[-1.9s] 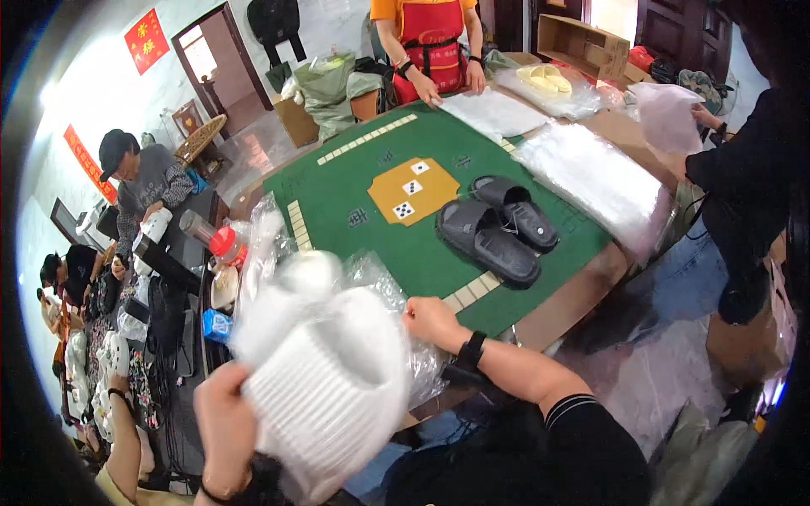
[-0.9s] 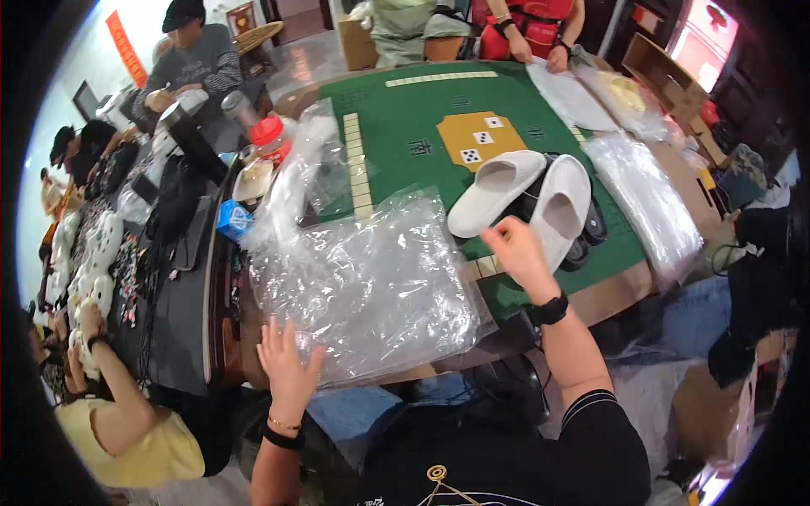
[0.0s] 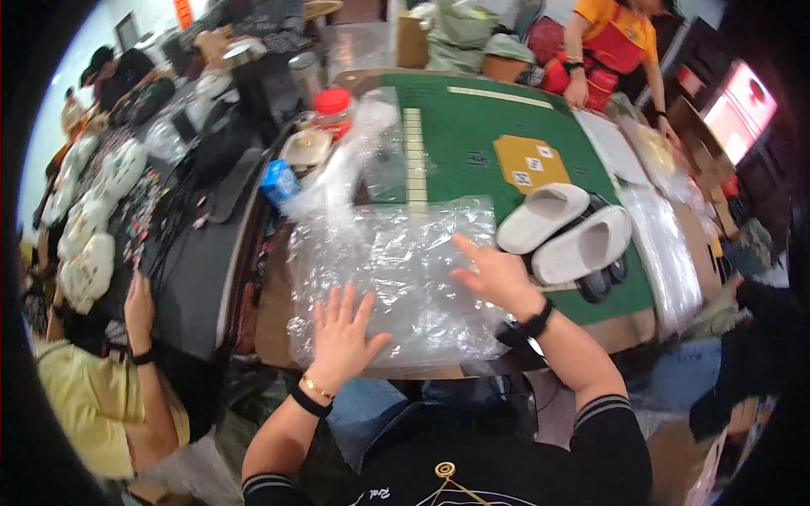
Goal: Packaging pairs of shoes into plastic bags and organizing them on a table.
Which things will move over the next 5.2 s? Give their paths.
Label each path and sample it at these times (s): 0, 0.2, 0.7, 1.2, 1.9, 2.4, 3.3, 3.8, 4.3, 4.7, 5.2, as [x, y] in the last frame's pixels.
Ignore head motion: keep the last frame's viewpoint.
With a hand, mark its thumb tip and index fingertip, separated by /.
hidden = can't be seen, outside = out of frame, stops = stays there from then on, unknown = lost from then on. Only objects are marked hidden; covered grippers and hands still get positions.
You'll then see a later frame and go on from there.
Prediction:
white slide sandal: [543, 216] [543, 216] [543, 216] [564, 217] [668, 259] stops
white slide sandal: [583, 245] [583, 245] [594, 244] [617, 210] [601, 265] [683, 261] stops
white cloud-strap clog with green charm: hidden hidden hidden [252, 247] [252, 247] [252, 247] [284, 246] [378, 273] [372, 281] [389, 289] [387, 290]
white cloud-strap clog with golf and car charms: hidden hidden hidden [248, 319] [248, 319] [248, 319] [310, 333] [444, 281] [454, 285] stops
left hand: [383, 335]/[368, 294] [373, 345]/[356, 304] [375, 352]/[358, 313] [381, 349]/[366, 311] [342, 370]/[346, 349] [202, 306]/[196, 252] [254, 314]/[251, 301] [401, 316]/[383, 294] [345, 317]/[335, 321] [376, 333]/[363, 336] [384, 313]/[384, 289]
right hand: [463, 271]/[466, 240] [481, 256]/[485, 244] [560, 217]/[592, 225] [588, 212]/[598, 218] [593, 227]/[608, 236] [481, 302]/[482, 272] [476, 306]/[476, 274] [488, 288]/[485, 270] [471, 310]/[481, 263] [482, 291]/[475, 255] [484, 295]/[479, 275]

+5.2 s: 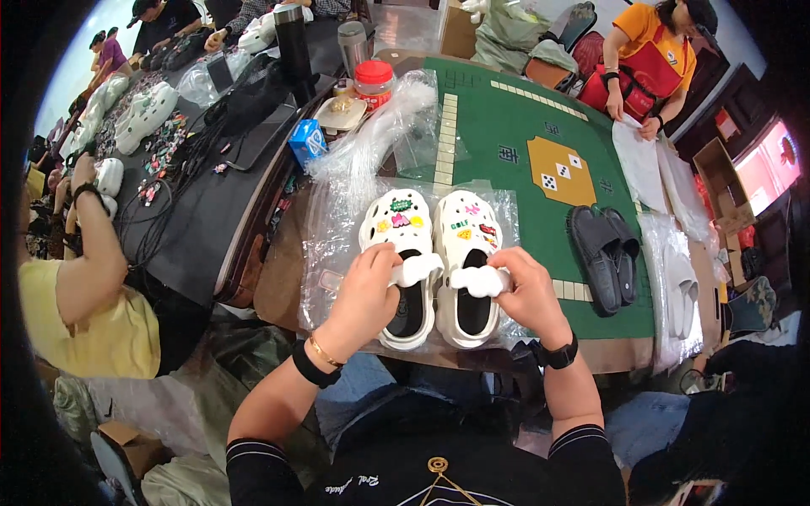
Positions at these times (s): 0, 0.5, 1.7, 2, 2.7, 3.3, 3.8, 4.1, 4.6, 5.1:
thin clear plastic loop tie: hidden hidden [444, 397] [424, 421] [427, 379] [447, 348] [468, 317] [439, 297] [441, 275] [431, 245]
left hand: [391, 286]/[395, 261] [399, 303]/[397, 271] [389, 343]/[399, 363] [405, 360]/[394, 388] [402, 326]/[394, 353] [407, 312]/[419, 309] [397, 310]/[409, 306] [358, 287]/[362, 305] [366, 257]/[370, 260] [414, 240]/[415, 218]
right hand: [494, 286]/[493, 264] [520, 305]/[533, 260] [507, 376]/[508, 366] [473, 399]/[472, 390] [478, 359]/[479, 352] [489, 325]/[490, 315] [528, 311]/[527, 300] [528, 287]/[520, 275] [523, 246]/[515, 240] [451, 258]/[451, 218]

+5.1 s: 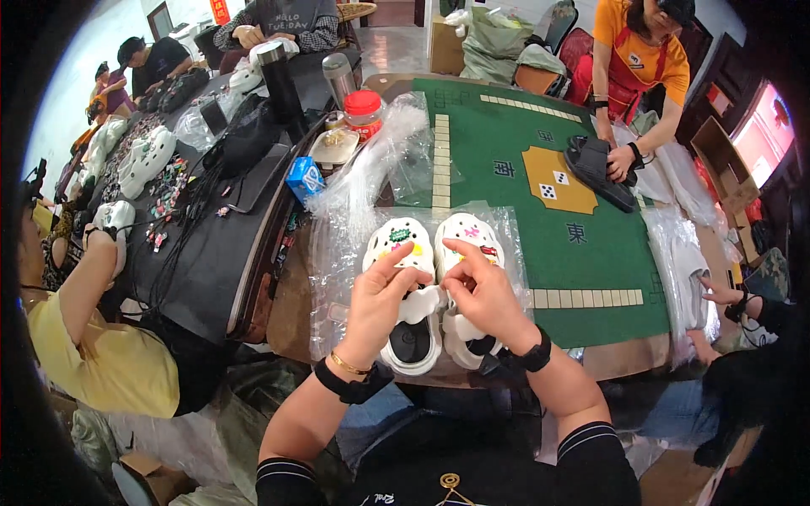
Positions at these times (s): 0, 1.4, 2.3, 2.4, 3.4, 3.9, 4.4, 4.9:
white cloud-strap clog with green charm: [402, 288] [402, 288] [402, 288] [402, 288] [405, 291] [438, 295] [597, 153] [591, 224]
white cloud-strap clog with golf and car charms: [471, 281] [471, 281] [471, 281] [471, 281] [471, 277] [494, 261] [641, 158] [622, 231]
left hand: [413, 269]/[413, 247] [425, 286]/[432, 283] [426, 290]/[434, 289] [423, 288]/[432, 287] [370, 338]/[365, 315] [371, 336]/[366, 314] [372, 340]/[371, 316] [386, 337]/[381, 320]
right hand: [451, 283]/[448, 244] [446, 281]/[447, 274] [445, 284]/[445, 279] [446, 283]/[446, 279] [457, 359]/[437, 327] [499, 286]/[488, 271] [656, 177]/[651, 166] [630, 207]/[628, 198]

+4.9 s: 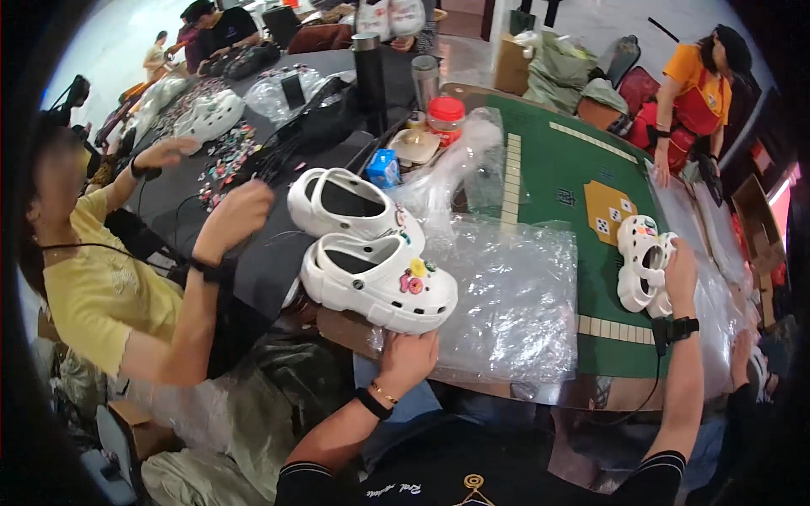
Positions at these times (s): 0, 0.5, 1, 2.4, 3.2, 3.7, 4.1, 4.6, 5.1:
white clog with smiley and teal charms: [354, 210] [354, 210] [346, 209] [491, 300] stops
white clog with flower charms: [380, 282] [380, 282] [374, 288] [549, 268] [548, 295] stops
thin clear plastic loop tie: hidden hidden hidden hidden hidden hidden [553, 367] [534, 373] [523, 380]
left hand: [435, 338]/[432, 321] [438, 338]/[436, 322] [434, 335]/[432, 319] [475, 335]/[458, 292] [493, 342]/[486, 335] [497, 304]/[487, 306] [531, 379]/[540, 359] [520, 369]/[529, 367] [495, 361]/[506, 365]
right hand: [673, 251]/[672, 242] [386, 258]/[391, 215] [387, 246]/[387, 240] [571, 284]/[576, 283] [552, 346]/[558, 324] [563, 320]/[567, 310] [582, 356]/[566, 358] [551, 374]/[568, 329] [542, 398]/[537, 394]

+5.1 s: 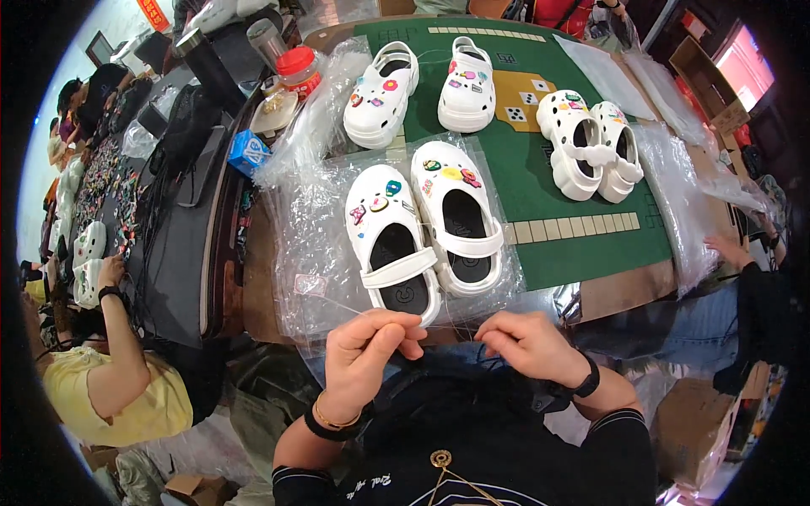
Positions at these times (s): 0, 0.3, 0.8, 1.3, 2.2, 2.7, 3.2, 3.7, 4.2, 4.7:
thin clear plastic loop tie: [449, 330] [454, 352] [450, 378] [442, 374] [438, 323] [438, 319] [451, 313] [459, 235] [454, 233] [466, 237]
left hand: [394, 325]/[414, 324] [401, 337]/[414, 347] [406, 352]/[405, 372] [402, 351]/[400, 371] [390, 306]/[379, 323] [370, 288]/[361, 287] [369, 290]/[360, 245] [429, 250]/[434, 213] [423, 227]/[424, 213] [429, 228]/[429, 225]
right hand: [487, 341]/[482, 337] [499, 341]/[500, 331] [494, 381]/[492, 372] [484, 365]/[482, 355] [486, 310]/[485, 300] [491, 301]/[489, 291] [493, 296]/[495, 276] [477, 294]/[481, 256] [473, 294]/[478, 254] [512, 263]/[514, 244]

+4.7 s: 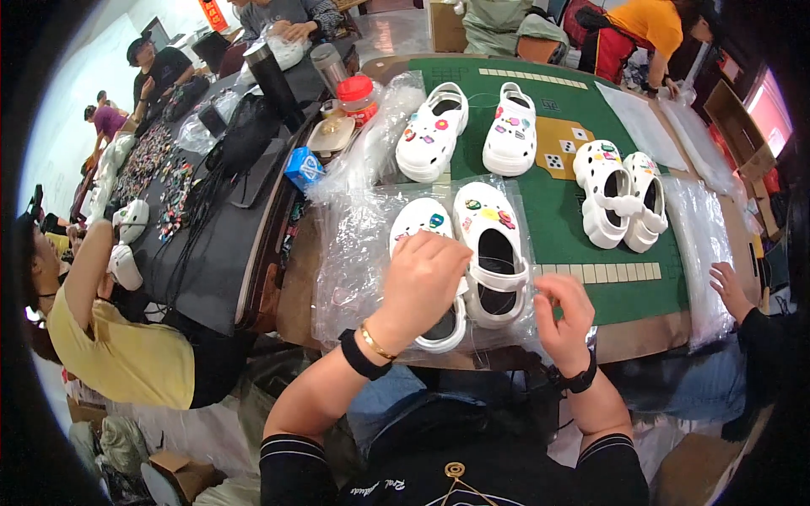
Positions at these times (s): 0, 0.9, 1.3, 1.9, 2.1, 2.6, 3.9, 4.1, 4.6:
thin clear plastic loop tie: [496, 272] [471, 251] [463, 258] [474, 255] [475, 253] [475, 253] [444, 280] hidden hidden
left hand: [464, 261]/[464, 258] [442, 254]/[449, 249] [455, 260]/[455, 262] [459, 267]/[458, 269] [462, 268]/[458, 268] [464, 269]/[461, 268] [417, 269]/[420, 259] [386, 278]/[384, 259] [395, 317]/[382, 286]
right hand: [534, 300]/[538, 283] [494, 250]/[489, 248] [479, 257]/[477, 253] [488, 245]/[485, 245] [489, 247]/[486, 246] [490, 249]/[487, 247] [649, 219]/[649, 215] [748, 287]/[755, 274] [495, 310]/[485, 259]

